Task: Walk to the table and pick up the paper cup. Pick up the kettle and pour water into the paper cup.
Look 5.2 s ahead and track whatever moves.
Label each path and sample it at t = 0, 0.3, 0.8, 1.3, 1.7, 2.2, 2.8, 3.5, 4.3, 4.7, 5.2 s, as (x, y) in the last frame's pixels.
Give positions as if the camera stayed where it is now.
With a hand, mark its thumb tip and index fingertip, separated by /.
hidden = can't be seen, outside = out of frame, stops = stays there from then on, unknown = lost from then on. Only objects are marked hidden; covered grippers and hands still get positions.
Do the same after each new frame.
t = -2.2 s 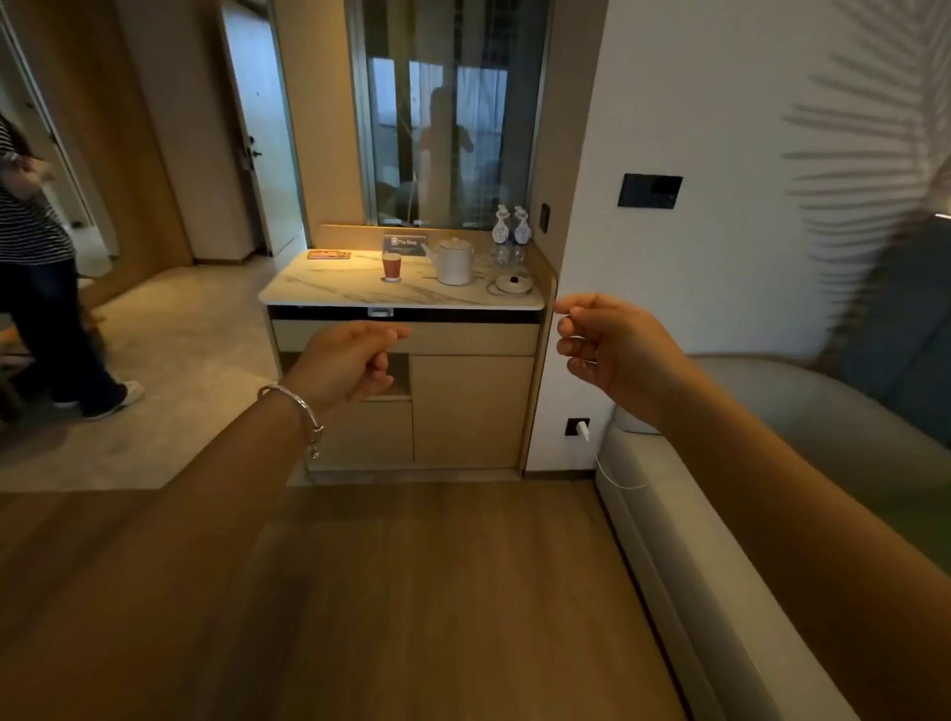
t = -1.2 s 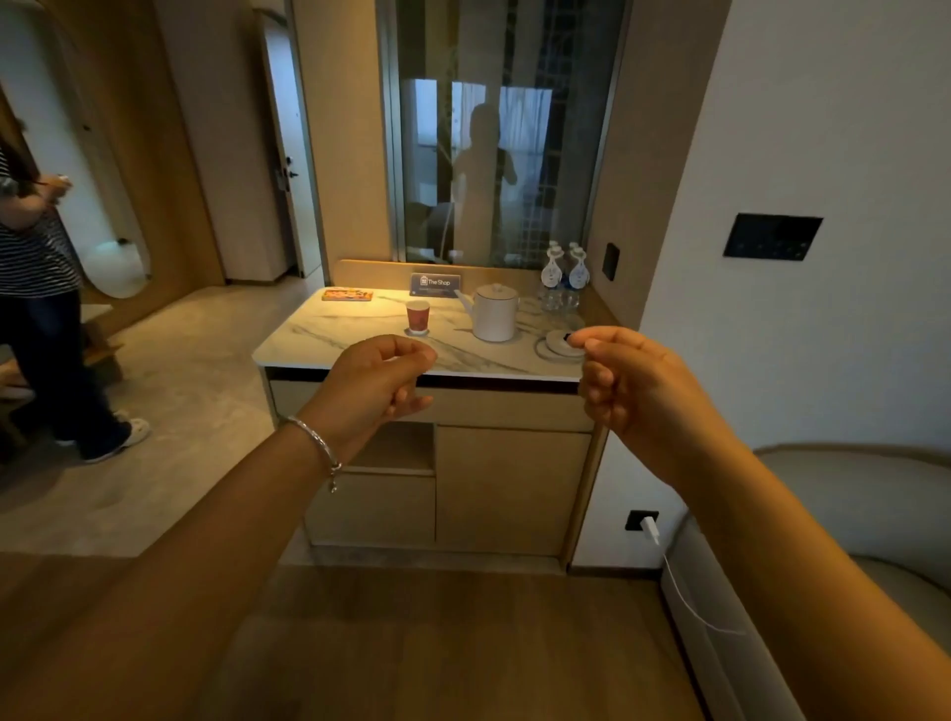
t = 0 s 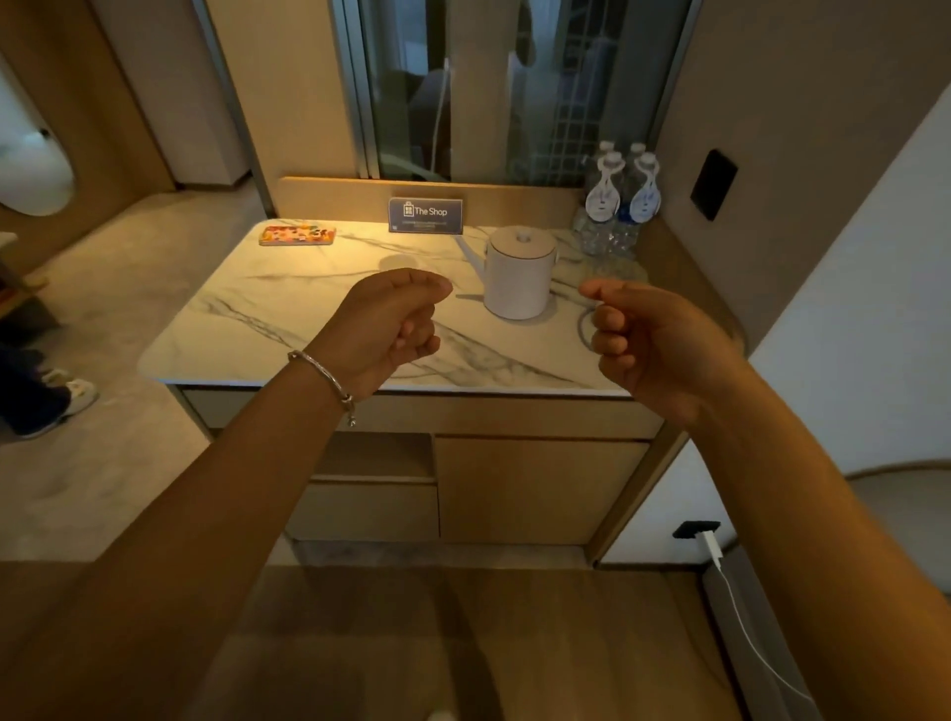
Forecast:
red paper cup: (400, 266) (400, 266) (400, 266) (400, 266) (400, 266) (413, 273) (432, 265) (434, 257) (435, 261) stops
white electric kettle: (519, 272) (519, 272) (519, 272) (519, 272) (519, 272) (519, 272) (519, 272) (502, 220) (497, 196) stops
left hand: (446, 282)/(456, 289) (436, 216)/(446, 220) (431, 176)/(439, 172) (410, 162)/(419, 160) (408, 251)/(393, 235) (427, 288)/(410, 255) (446, 275)/(429, 245) (449, 270)/(436, 243) (446, 273)/(434, 251) (447, 273)/(435, 251) (446, 281)/(436, 253)
right hand: (595, 296)/(581, 289) (560, 231)/(543, 224) (533, 170)/(518, 161) (505, 147)/(494, 145) (522, 143)/(506, 148) (550, 158)/(538, 162) (550, 241)/(543, 257) (521, 191)/(529, 216) (485, 174)/(501, 184) stops

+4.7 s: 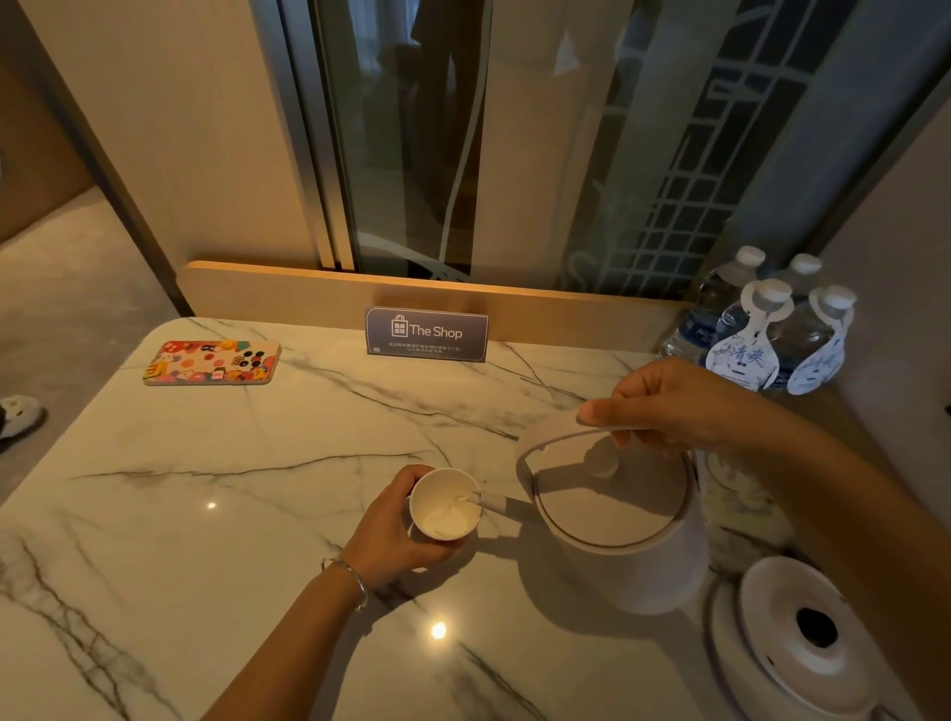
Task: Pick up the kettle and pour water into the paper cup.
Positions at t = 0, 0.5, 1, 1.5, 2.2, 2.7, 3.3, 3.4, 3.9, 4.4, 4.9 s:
white electric kettle: (618, 513) (631, 511) (628, 512) (630, 515) (629, 510) (629, 507) (636, 505) (637, 505) (637, 506) (645, 501) (618, 513)
right hand: (573, 406)/(616, 444) (574, 409)/(620, 441) (572, 406)/(622, 444) (573, 406)/(624, 443) (570, 405)/(625, 436) (570, 403)/(626, 435) (571, 398)/(623, 432) (573, 397)/(624, 428) (572, 404)/(628, 434) (578, 396)/(634, 426) (605, 417)/(650, 449)

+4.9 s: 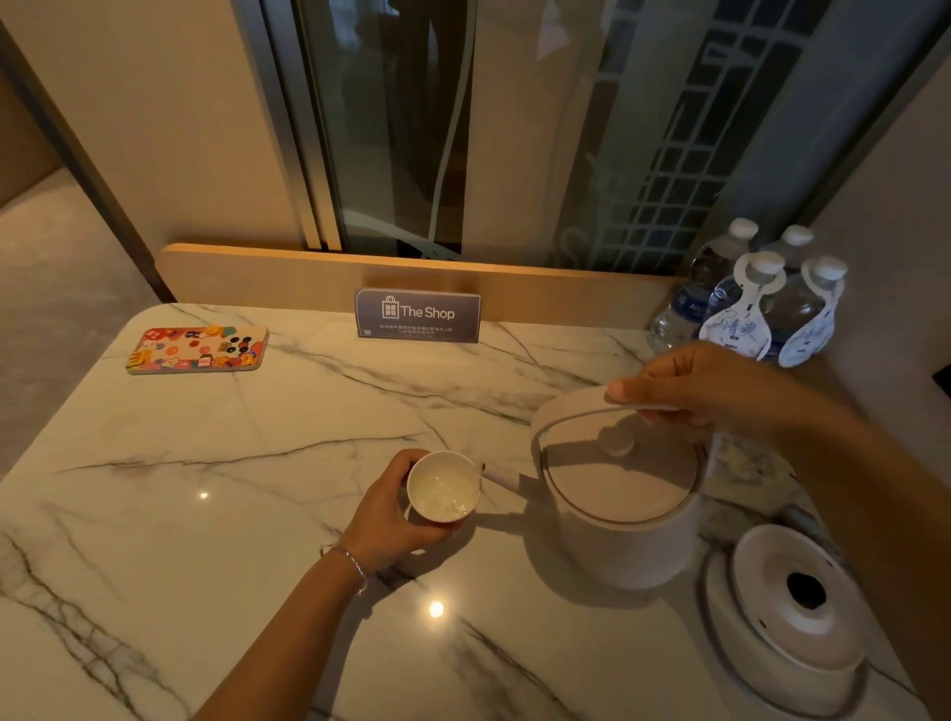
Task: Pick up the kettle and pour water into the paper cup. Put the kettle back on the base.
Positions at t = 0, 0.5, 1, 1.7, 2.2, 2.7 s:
red paper cup: (443, 491) (443, 490) (443, 491) (441, 498) (445, 512) (446, 522)
white electric kettle: (623, 488) (609, 491) (616, 504) stops
left hand: (462, 526)/(438, 460) (460, 527)/(441, 461) (462, 526)/(441, 462) (465, 536)/(440, 469) (473, 552)/(445, 480) (470, 579)/(443, 484)
right hand: (606, 393)/(651, 423) (654, 406)/(656, 435) (651, 442)/(674, 458) (654, 562)/(684, 552) (622, 600)/(636, 603) (602, 617)/(618, 591)

